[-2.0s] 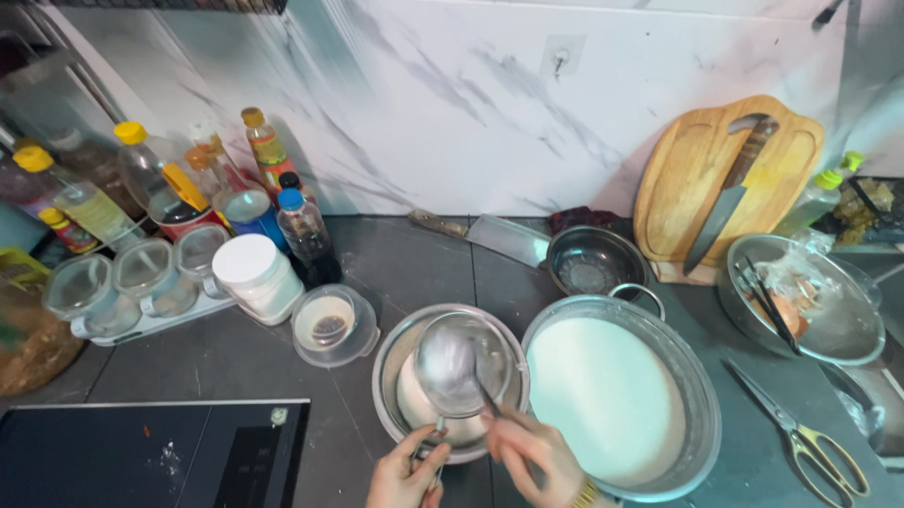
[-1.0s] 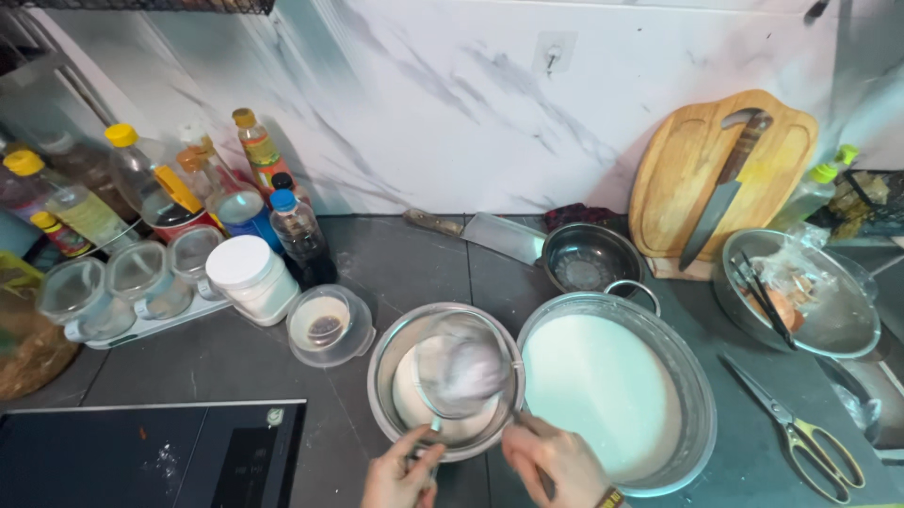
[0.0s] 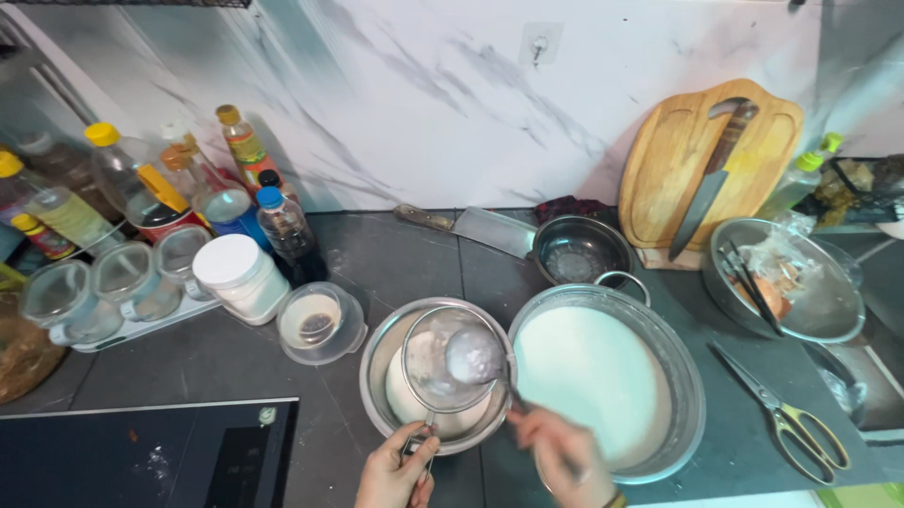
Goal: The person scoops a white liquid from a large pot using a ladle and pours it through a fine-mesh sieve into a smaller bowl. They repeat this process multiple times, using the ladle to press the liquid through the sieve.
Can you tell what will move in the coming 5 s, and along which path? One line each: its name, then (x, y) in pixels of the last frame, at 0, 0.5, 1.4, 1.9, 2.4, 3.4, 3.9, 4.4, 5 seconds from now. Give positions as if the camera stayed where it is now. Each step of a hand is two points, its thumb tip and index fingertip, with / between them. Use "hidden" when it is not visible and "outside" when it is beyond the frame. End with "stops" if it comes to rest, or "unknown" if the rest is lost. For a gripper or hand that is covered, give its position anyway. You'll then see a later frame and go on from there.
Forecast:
metal ladle: (480, 361) (643, 363) (554, 390) (512, 348) (469, 367) (470, 362) (449, 370) (470, 351) (476, 346)
right hand: (539, 431)/(523, 441) (676, 411)/(655, 405) (621, 420)/(611, 428) (586, 388)/(565, 401) (541, 419)/(526, 440) (522, 402)/(511, 420) (493, 425)/(490, 448) (496, 416)/(489, 420) (498, 433)/(481, 403)

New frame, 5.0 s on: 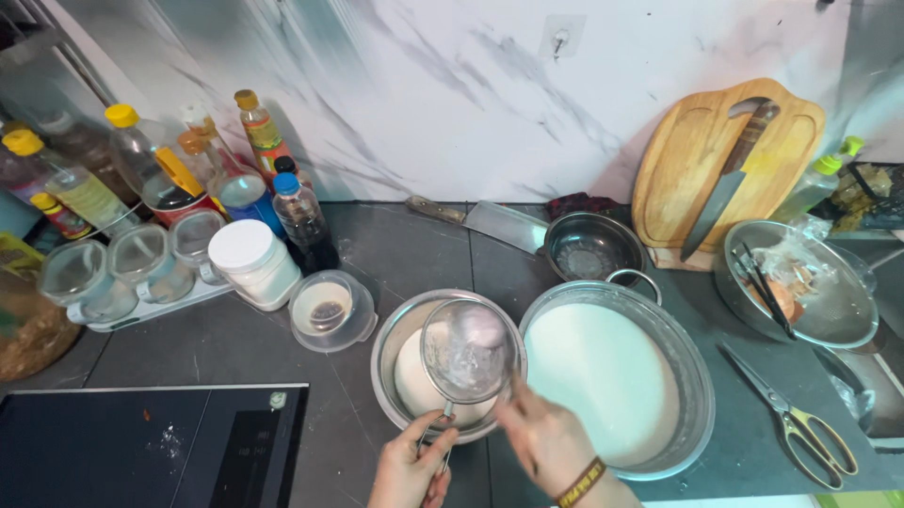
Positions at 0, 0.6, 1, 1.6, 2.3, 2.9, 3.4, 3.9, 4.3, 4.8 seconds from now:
fine-mesh metal sieve: (465, 357) (460, 361) (456, 355) (457, 355) (464, 358) (444, 336) (450, 328) (446, 349) (447, 355) (451, 360)
metal ladle: (489, 337) (486, 344) (469, 365) (469, 357) (473, 363) (463, 334) (454, 327) (488, 339) (641, 355) (612, 330)
left hand: (454, 428)/(457, 415) (450, 427)/(453, 421) (443, 426)/(445, 415) (444, 428)/(446, 421) (448, 432)/(453, 422) (420, 407)/(426, 398) (418, 396)/(426, 394) (424, 417)/(428, 411) (432, 425)/(434, 417) (438, 427)/(435, 420)
right hand: (509, 424)/(492, 394) (513, 435)/(493, 416) (526, 427)/(516, 437) (515, 433)/(508, 443) (527, 403)/(513, 425) (531, 334)/(519, 346) (512, 324)/(503, 344) (562, 353)/(550, 356) (696, 389)/(691, 395) (640, 361)/(636, 356)

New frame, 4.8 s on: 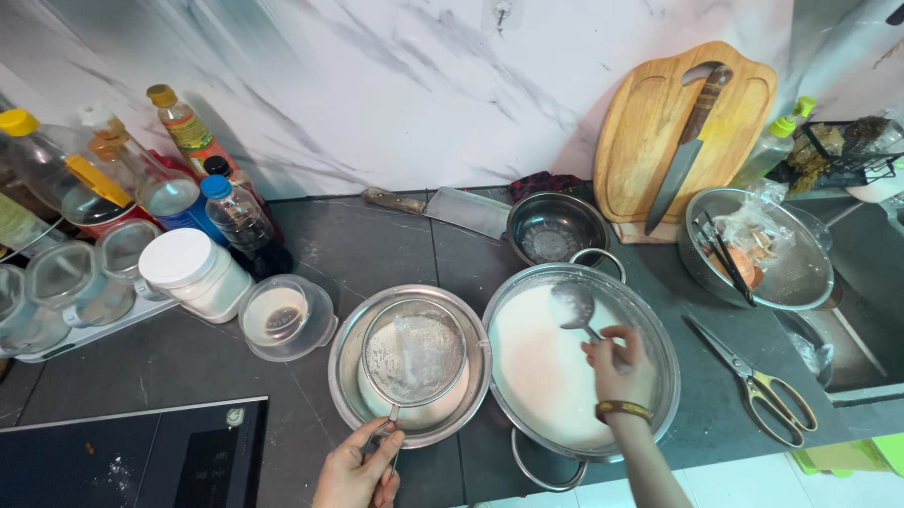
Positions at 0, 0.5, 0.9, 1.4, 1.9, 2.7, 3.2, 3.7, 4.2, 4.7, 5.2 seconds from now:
metal ladle: (576, 312) (526, 369) (552, 410) (524, 346) (432, 333) (415, 342) (437, 337) (424, 362) (427, 342) (451, 343) (434, 360)
right hand: (605, 341)/(600, 337) (574, 416)/(566, 415) (629, 419)/(623, 424) (608, 358)/(601, 359) (503, 413)/(484, 400) (464, 405)/(453, 414) (472, 394)/(453, 386) (482, 419)/(460, 413) (471, 403)/(450, 398) (480, 418)/(462, 399) (508, 455)/(465, 426)

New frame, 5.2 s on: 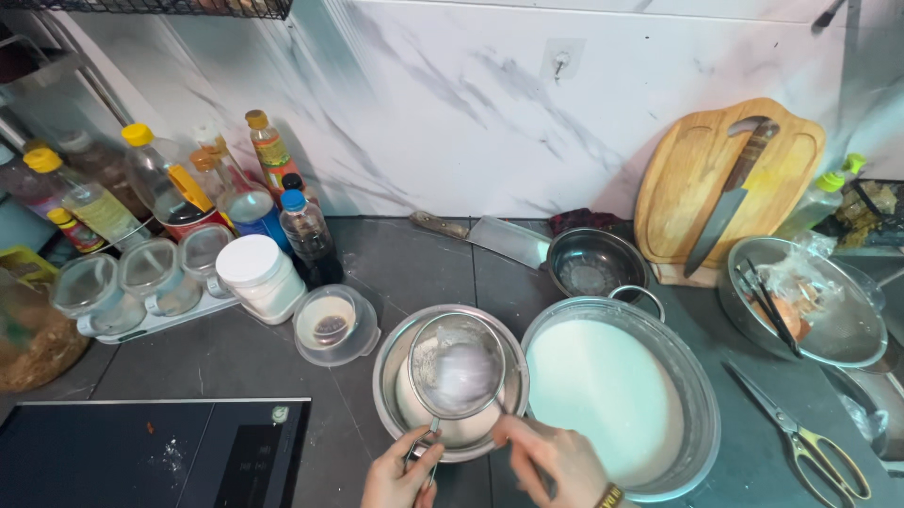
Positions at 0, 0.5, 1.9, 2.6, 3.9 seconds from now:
metal ladle: (473, 377) (473, 355) (495, 338) (486, 368) (475, 364)
right hand: (541, 478)/(501, 444) (508, 433)/(490, 415) (562, 395)/(548, 392) (520, 399)/(510, 395) (529, 384)/(524, 391)

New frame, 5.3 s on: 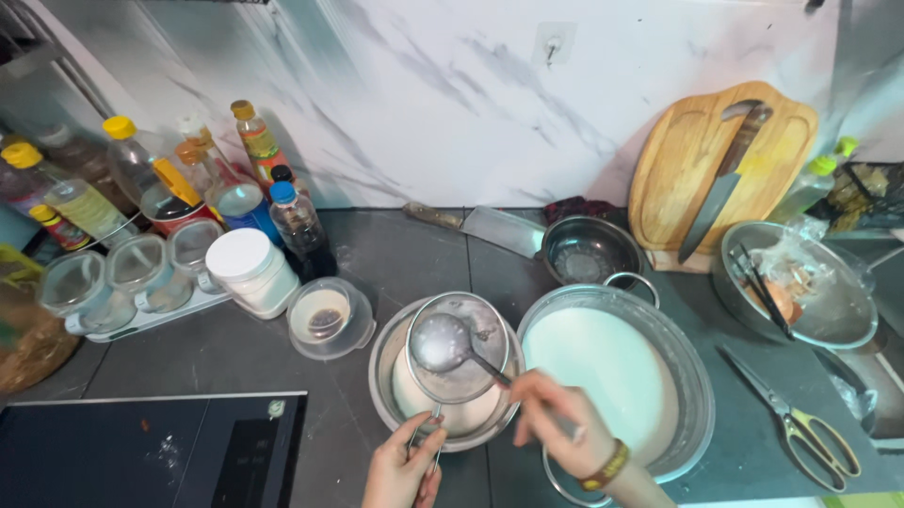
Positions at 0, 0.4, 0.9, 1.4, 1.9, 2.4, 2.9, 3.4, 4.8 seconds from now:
fine-mesh metal sieve: (456, 353) (436, 347) (433, 336) (449, 353) (452, 360) (467, 368) (459, 368) (457, 352) (458, 345)
metal ladle: (452, 347) (634, 334) (640, 346) (569, 341) (594, 427) (594, 388) (482, 359) (469, 348) (475, 336)
left hand: (444, 426)/(446, 419) (423, 414)/(425, 406) (409, 404)/(424, 399) (431, 417)/(438, 414) (436, 423)/(432, 413) (466, 450)/(451, 427) (461, 432)/(455, 445) (449, 412)/(467, 408) (450, 393)/(465, 433)
right hand: (524, 398)/(511, 401) (683, 390)/(675, 390) (674, 388)/(660, 385) (611, 383)/(601, 379) (673, 455)/(662, 450) (682, 399)/(675, 395) (543, 403)/(526, 387) (527, 430)/(510, 411) (538, 348)/(525, 338)

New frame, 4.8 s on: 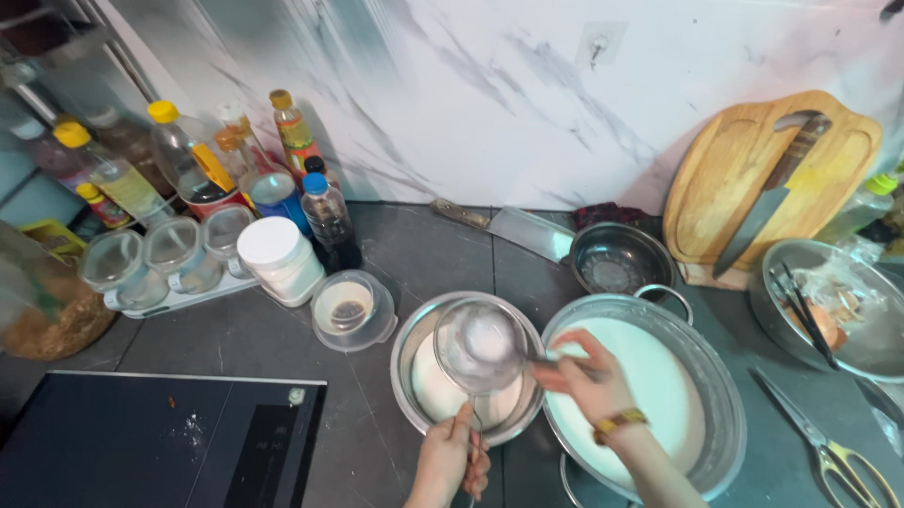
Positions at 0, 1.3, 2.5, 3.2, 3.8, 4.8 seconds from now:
metal ladle: (497, 344) (488, 344) (506, 337) (505, 346) (507, 345) (486, 373)
left hand: (467, 400)/(481, 442) (457, 419)/(457, 462) (458, 417)/(459, 460) (450, 413)/(450, 454) (452, 411)/(454, 456) (445, 417)/(451, 459)
right hand: (562, 361)/(549, 351) (526, 421)/(503, 404) (527, 422)/(511, 410) (547, 432)/(522, 413) (545, 434)/(518, 414) (533, 494)/(510, 466)

